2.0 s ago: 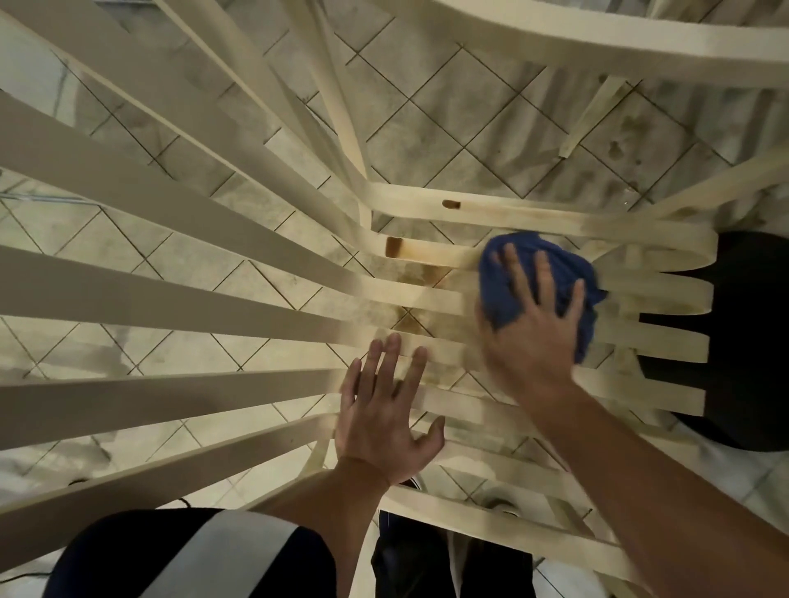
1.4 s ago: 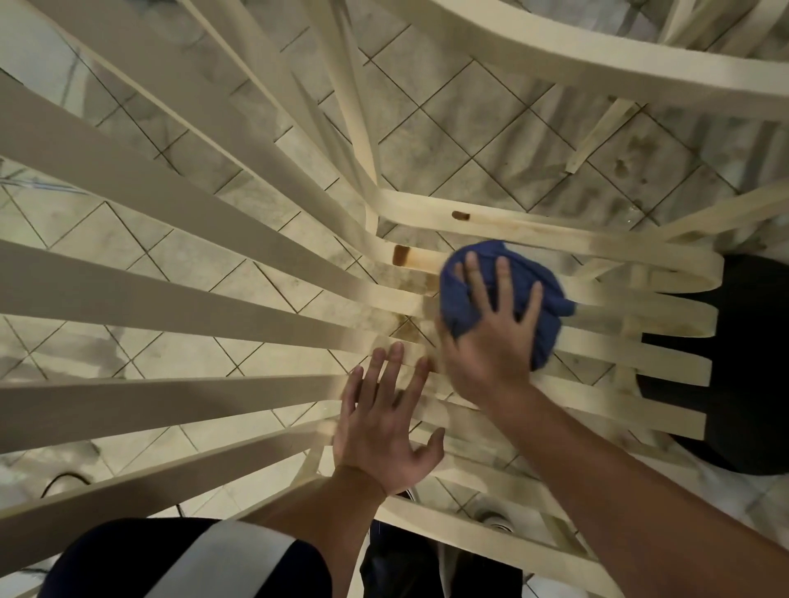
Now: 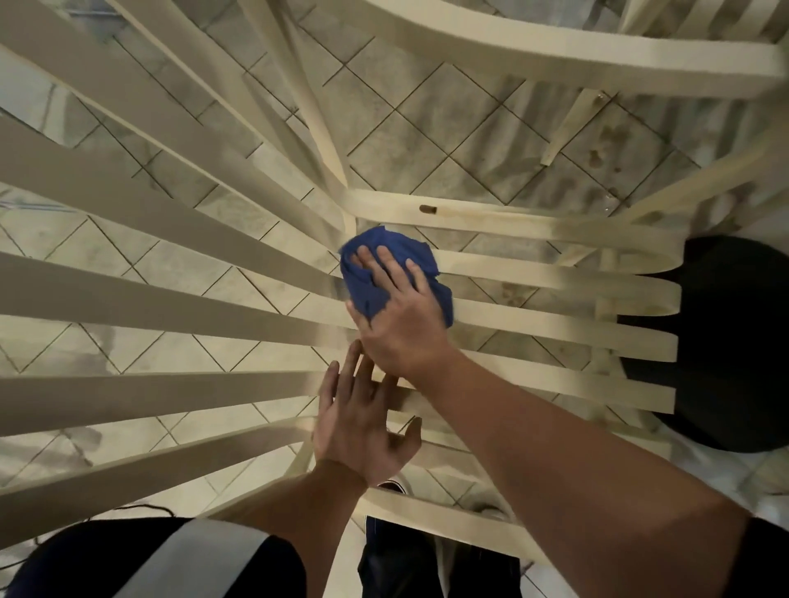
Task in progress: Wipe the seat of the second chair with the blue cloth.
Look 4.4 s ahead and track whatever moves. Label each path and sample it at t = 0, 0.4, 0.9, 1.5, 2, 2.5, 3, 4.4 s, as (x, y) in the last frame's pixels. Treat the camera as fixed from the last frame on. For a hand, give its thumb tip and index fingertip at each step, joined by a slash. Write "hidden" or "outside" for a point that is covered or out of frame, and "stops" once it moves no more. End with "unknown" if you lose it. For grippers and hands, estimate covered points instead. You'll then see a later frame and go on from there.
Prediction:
blue cloth: (393, 276) (619, 318) (523, 301) (397, 267) (567, 291) (395, 261) (479, 287) (481, 232)
left hand: (411, 420)/(390, 369) (414, 417)/(394, 351) stops
right hand: (352, 302)/(361, 251) (568, 335)/(594, 285) (461, 307)/(472, 258) (359, 279)/(365, 237) (521, 302)/(541, 255) (344, 255)/(363, 234) (440, 298)/(451, 253) (422, 230)/(450, 186)

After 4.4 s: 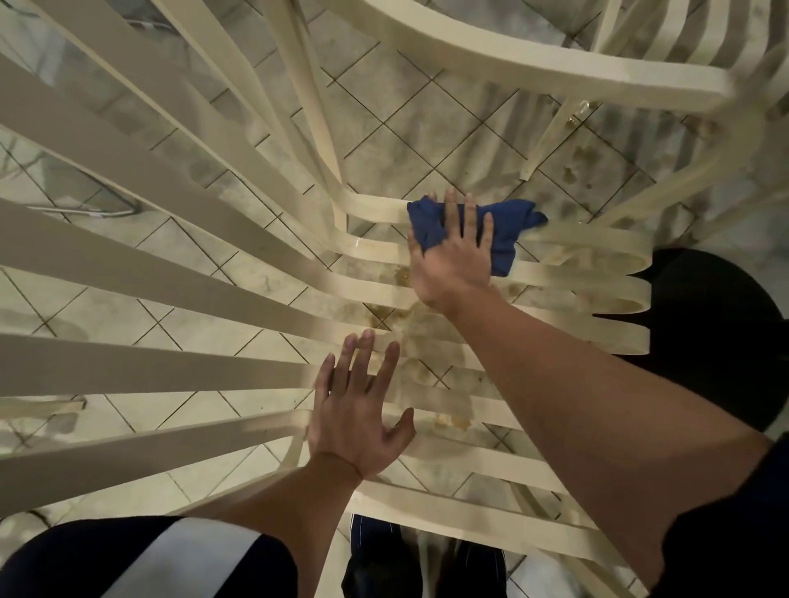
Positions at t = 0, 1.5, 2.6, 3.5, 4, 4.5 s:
blue cloth: (471, 232) (466, 232) (409, 228) (683, 231) (422, 227) (407, 307)
right hand: (415, 229)/(442, 189) (412, 239)/(437, 199) (359, 248)/(366, 210) (639, 218)/(634, 225) (372, 227)/(383, 201) (435, 296)/(431, 319)

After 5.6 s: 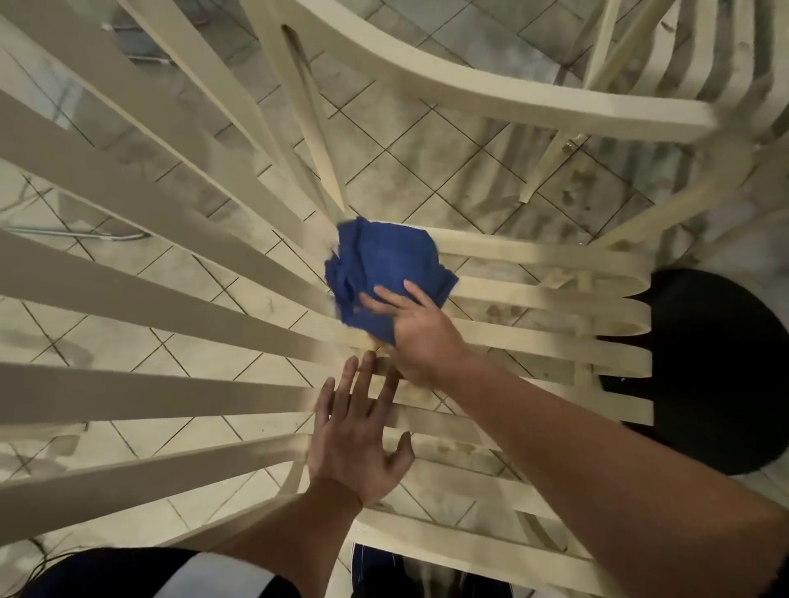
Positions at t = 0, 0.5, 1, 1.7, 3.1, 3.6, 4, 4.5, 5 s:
blue cloth: (387, 274) (379, 297) (369, 326) (590, 281) (459, 267) (465, 299) (563, 324) (603, 358) (423, 335)

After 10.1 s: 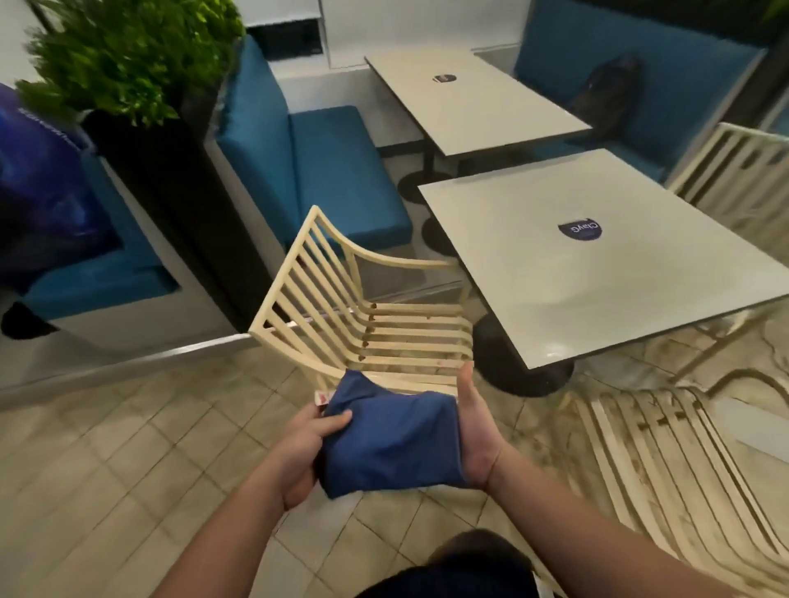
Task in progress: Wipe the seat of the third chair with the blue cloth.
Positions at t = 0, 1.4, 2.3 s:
blue cloth: (392, 438) (423, 261) (409, 258)
left hand: (358, 416)/(356, 402) (399, 236)/(405, 232) (384, 222)/(401, 249)
right hand: (449, 361)/(389, 400) (439, 266)/(422, 254) (429, 240)/(418, 253)

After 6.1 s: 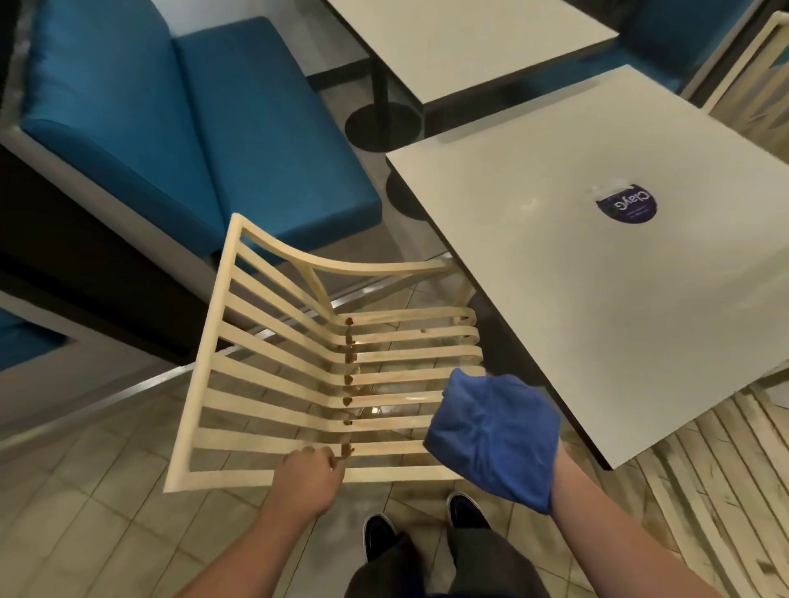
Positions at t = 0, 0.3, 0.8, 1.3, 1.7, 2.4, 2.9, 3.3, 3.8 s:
blue cloth: hidden (489, 412) (468, 429) (455, 438) (457, 442) (410, 448) (455, 448) (452, 449) (372, 450)
left hand: (345, 455)/(335, 463) (384, 472)/(348, 468) (395, 473)/(350, 482) stops

